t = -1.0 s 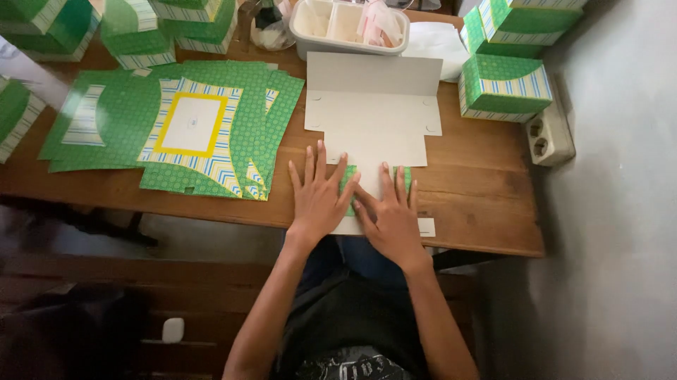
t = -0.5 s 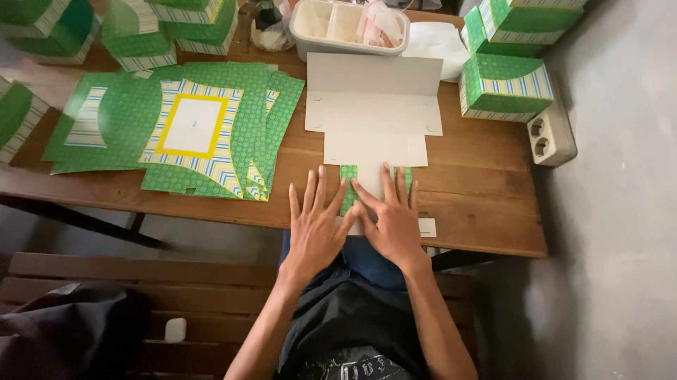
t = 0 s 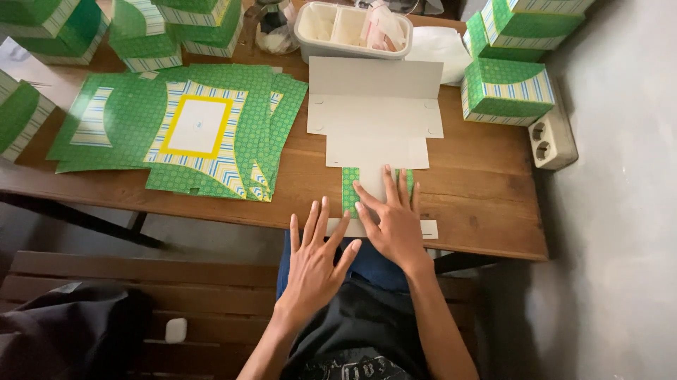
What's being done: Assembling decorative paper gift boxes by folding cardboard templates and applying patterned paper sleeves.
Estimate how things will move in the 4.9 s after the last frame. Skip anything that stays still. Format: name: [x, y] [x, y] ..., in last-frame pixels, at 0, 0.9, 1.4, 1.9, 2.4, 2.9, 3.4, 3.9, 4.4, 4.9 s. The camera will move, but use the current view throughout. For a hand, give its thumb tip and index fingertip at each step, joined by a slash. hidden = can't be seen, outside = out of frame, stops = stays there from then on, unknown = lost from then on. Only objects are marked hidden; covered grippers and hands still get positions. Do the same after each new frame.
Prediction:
green patterned cardboard box template: [377, 146] [374, 158] [394, 169] [398, 226] [373, 243] stops
left hand: [359, 244]/[351, 215] [334, 197]/[341, 178] [337, 197]/[331, 183] [330, 200]/[324, 176] [388, 215]/[386, 177] [398, 218]/[401, 175] [397, 217]/[401, 179] [396, 216]/[401, 180] stops
right hand: [356, 207]/[353, 186] [429, 209]/[413, 197] [466, 193]/[469, 183] [484, 180]/[485, 172] [417, 175]/[419, 174] [410, 188]/[407, 175] [405, 193]/[412, 158] [411, 163]/[431, 141] [410, 157]/[430, 129] [407, 201]/[426, 162]

